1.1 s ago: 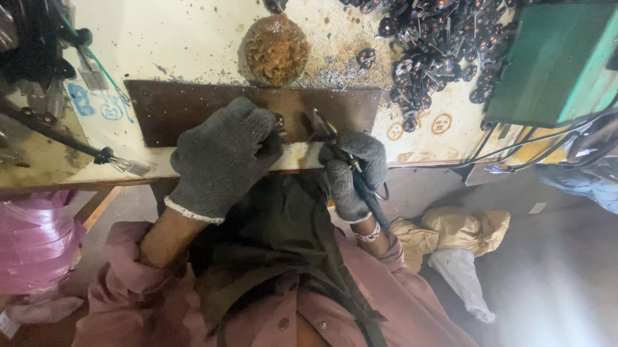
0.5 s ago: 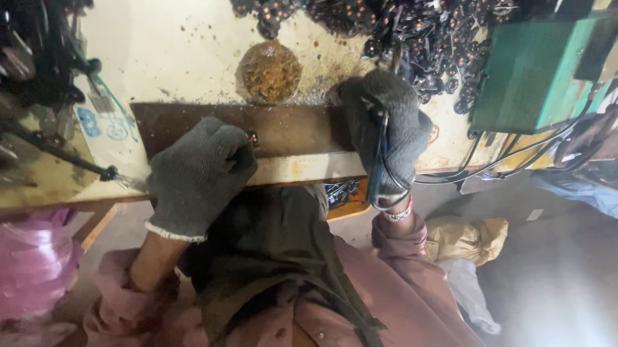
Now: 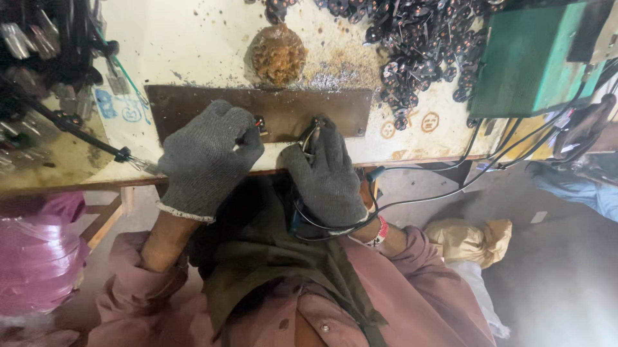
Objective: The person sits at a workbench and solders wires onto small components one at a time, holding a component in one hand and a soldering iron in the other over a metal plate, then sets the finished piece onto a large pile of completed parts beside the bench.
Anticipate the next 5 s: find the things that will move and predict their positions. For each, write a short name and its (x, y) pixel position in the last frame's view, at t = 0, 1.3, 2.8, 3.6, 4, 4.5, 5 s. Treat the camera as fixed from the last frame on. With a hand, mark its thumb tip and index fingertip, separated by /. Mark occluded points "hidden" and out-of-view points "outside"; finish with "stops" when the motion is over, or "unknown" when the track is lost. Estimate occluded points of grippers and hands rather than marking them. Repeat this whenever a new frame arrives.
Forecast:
blue-handled soldering iron: (303, 178) (348, 181) (344, 151) (328, 176) (335, 177) (335, 177) (354, 174)
round black connector with copper terminals: (259, 123) (285, 132) (78, 126) stops
round black connector with copper terminals: (318, 123) (305, 107) stops
short black cable with coloured wire ends: hidden hidden outside (258, 163) (251, 167) (268, 177) (249, 138)
left hand: (250, 126)/(248, 130) (273, 137)/(270, 140) (126, 153)/(84, 117) (258, 172)/(257, 161) (251, 170)/(241, 144) (265, 186)/(268, 172) (259, 144)/(252, 136)
right hand: (302, 159)/(296, 147) (341, 162)/(354, 154) (317, 121)/(323, 117) (309, 149)/(309, 140) (283, 166)/(286, 148) (287, 180)/(313, 146) (313, 141)/(330, 138)

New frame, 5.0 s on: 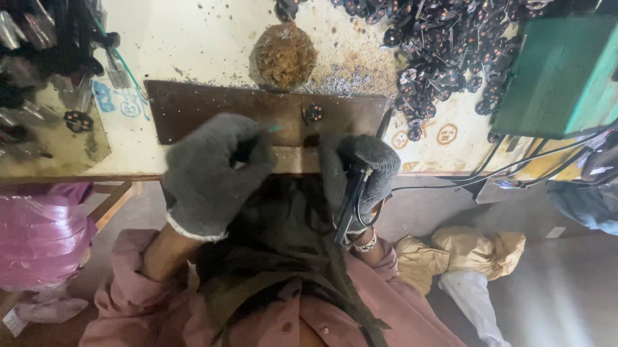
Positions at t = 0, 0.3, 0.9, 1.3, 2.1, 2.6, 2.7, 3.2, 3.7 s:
blue-handled soldering iron: (359, 185) (339, 163) (343, 179) (340, 187) (335, 189) (334, 186) (328, 193) (332, 187) (331, 188)
round black connector with copper terminals: (313, 114) (307, 119) (290, 126) stops
short black cable with coloured wire ends: (253, 141) (254, 88) (268, 138) (280, 134) hidden hidden hidden hidden hidden
left hand: (263, 148)/(256, 139) (288, 68)/(268, 72) (276, 139)/(268, 133) (283, 145)/(273, 141) (291, 142)/(281, 133) (291, 142)/(282, 131) (292, 144)/(282, 136) (293, 146)/(282, 128) (291, 145)/(277, 143)
right hand: (320, 147)/(338, 146) (297, 129)/(325, 113) (298, 156)/(314, 150) (323, 172)/(325, 161) (309, 173)/(317, 161) (311, 173)/(317, 161) (305, 177)/(312, 166) (307, 171)/(316, 160) (308, 171)/(315, 162)

